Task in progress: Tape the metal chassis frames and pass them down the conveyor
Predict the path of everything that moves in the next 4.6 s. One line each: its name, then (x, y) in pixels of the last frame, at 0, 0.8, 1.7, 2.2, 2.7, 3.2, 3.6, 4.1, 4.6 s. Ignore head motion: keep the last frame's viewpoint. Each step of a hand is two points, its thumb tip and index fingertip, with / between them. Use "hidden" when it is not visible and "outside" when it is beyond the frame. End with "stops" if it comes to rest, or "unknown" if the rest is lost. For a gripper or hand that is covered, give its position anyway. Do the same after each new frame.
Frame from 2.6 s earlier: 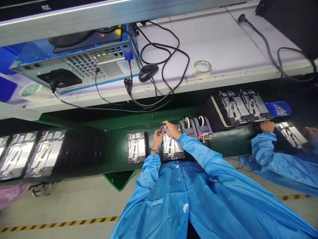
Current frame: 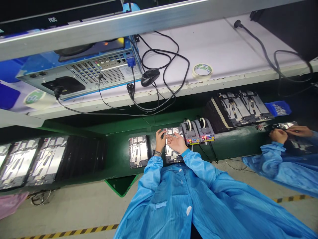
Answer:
metal chassis frame: (173, 146) (173, 146) (174, 145) (139, 150) stops
small tape strip: hidden hidden (193, 148) (193, 148) (193, 148) (193, 148) (194, 148) (184, 148) (169, 137)
left hand: (165, 134)/(167, 132) (166, 134)/(167, 132) (171, 149)/(164, 143) (134, 153)/(131, 151) unknown
right hand: (174, 133)/(170, 134) (172, 138)/(167, 134) (184, 152)/(184, 148) (147, 162)/(148, 155) (149, 164)/(150, 161) (194, 146)/(195, 147) (194, 149)/(195, 150) (186, 148)/(185, 149) (170, 138)/(171, 138)

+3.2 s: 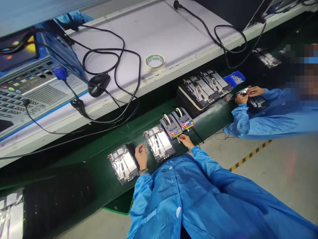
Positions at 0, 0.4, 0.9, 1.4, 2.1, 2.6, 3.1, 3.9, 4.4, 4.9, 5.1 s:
small tape strip: (178, 139) (179, 139) (168, 144) (152, 138) (151, 138) (150, 138) (150, 138) (150, 139) (155, 137) hidden hidden
left hand: (143, 147)/(143, 145) (146, 147)/(146, 145) (151, 144)/(147, 143) (148, 144)/(147, 142) (147, 141)/(148, 141) (147, 140)/(148, 141) (148, 140)/(148, 140) (149, 141)/(148, 140) (149, 143)/(147, 140) (167, 151)/(163, 142) (167, 150)/(163, 142)
right hand: (178, 137)/(180, 138) (179, 140)/(180, 141) (169, 144)/(170, 144) (153, 139)/(154, 138) (153, 138)/(153, 138) (152, 139)/(153, 138) (152, 139)/(153, 137) (153, 140)/(152, 138) (158, 137)/(157, 137) (158, 136)/(159, 135) (158, 135)/(160, 135)

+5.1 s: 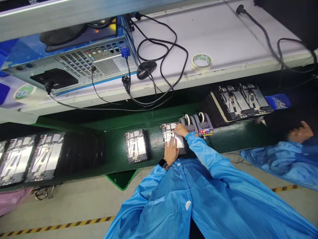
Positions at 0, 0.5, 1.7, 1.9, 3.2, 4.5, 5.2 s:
left hand: (179, 148)/(177, 139) (179, 147)/(177, 138) (179, 145)/(177, 137) (180, 145)/(176, 136) (178, 139)/(175, 132) (178, 138)/(173, 130) (172, 137)/(167, 132)
right hand: (174, 132)/(175, 132) (174, 131)/(175, 132) (173, 131)/(177, 129) (172, 131)/(177, 128) (173, 128)/(173, 128) (204, 137)/(204, 139) (205, 136)/(209, 138)

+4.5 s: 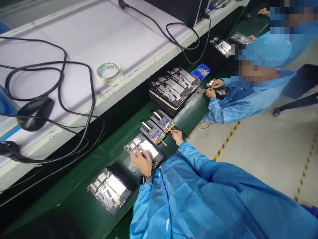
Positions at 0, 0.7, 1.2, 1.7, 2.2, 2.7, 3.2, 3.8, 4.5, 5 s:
small tape strip: (171, 131) (175, 127) (164, 135) (143, 126) (134, 132) (135, 128) (132, 131) (133, 133) (131, 134) (130, 132)
left hand: (147, 151)/(138, 147) (141, 154)/(134, 152) (148, 143)/(139, 140) (145, 139)/(140, 137) (144, 140)/(141, 138) (142, 139)/(140, 139) (142, 139)/(139, 140) (143, 140)/(137, 138) stops
right hand: (171, 131)/(172, 132) (171, 130)/(176, 129) (166, 135)/(169, 127) (150, 136)/(147, 128) (142, 138)/(136, 131) (142, 137)/(134, 128) (142, 137)/(133, 130) (146, 136)/(134, 135) (143, 137)/(132, 133) (143, 139)/(132, 131)

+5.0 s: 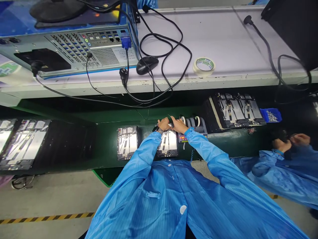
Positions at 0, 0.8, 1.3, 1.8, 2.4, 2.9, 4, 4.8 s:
small tape strip: (169, 116) (173, 112) (164, 117) (157, 119) (155, 122) (159, 129) (158, 132) (159, 132)
left hand: (172, 129)/(169, 123) (170, 127)/(166, 121) (156, 132)/(154, 129) (157, 131)/(156, 129) (159, 129)/(156, 129) (159, 129)/(156, 128) (159, 130)/(159, 126) (159, 130)/(160, 127)
right hand: (173, 128)/(171, 116) (173, 129)/(174, 112) (166, 130)/(166, 117) (163, 127)/(158, 120) (162, 127)/(156, 123) (163, 132)/(162, 126) (164, 129)/(160, 130) (164, 129)/(161, 129)

